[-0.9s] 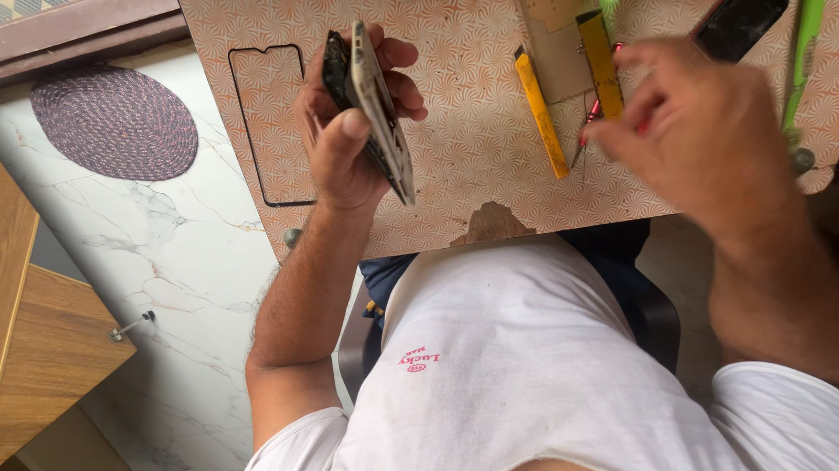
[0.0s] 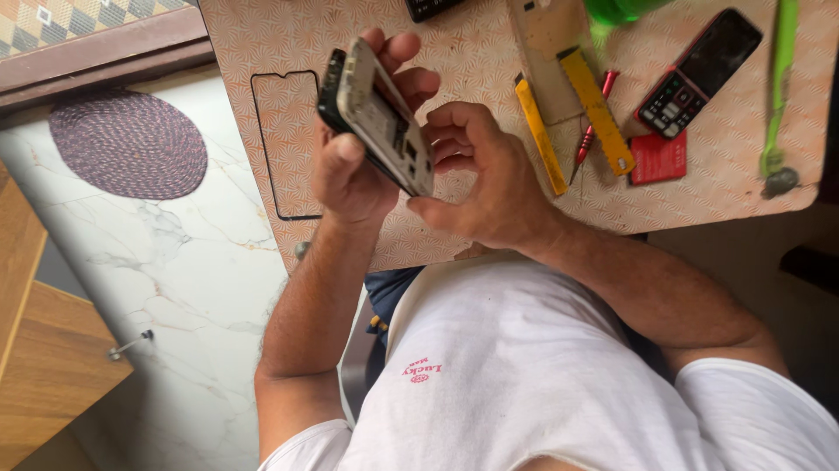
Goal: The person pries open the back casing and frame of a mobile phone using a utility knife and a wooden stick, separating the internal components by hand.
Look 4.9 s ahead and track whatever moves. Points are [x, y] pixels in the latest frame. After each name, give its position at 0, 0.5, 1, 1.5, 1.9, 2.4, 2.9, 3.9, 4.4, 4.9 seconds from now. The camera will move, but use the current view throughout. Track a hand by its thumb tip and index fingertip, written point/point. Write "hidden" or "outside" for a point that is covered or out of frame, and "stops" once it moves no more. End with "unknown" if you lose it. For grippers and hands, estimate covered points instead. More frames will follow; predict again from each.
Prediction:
black phone body with exposed internals: [351, 124] [355, 145] [389, 173] [397, 110] [401, 111] [393, 109] [396, 106] [401, 107] [411, 125] [387, 186]
white phone back frame: [387, 118] [418, 154] [427, 150] [408, 91] [410, 89] [409, 74] [429, 71] [463, 69] [487, 63] [504, 82]
left hand: [351, 146]/[377, 43] [301, 97]/[423, 50] [395, 137]/[464, 96] [408, 109]/[387, 46] [396, 106]/[389, 53] [389, 92]/[390, 46] [400, 101]/[399, 51] [409, 105]/[416, 61] [416, 115]/[427, 87] [386, 191]/[416, 150]
right hand: [414, 207]/[432, 121] [467, 164]/[462, 105] [461, 122]/[438, 86] [436, 164]/[435, 95] [428, 158]/[435, 75] [438, 156]/[445, 64] [468, 148]/[466, 59] [520, 122]/[501, 55] [563, 71]/[530, 85] [580, 44]/[562, 97]

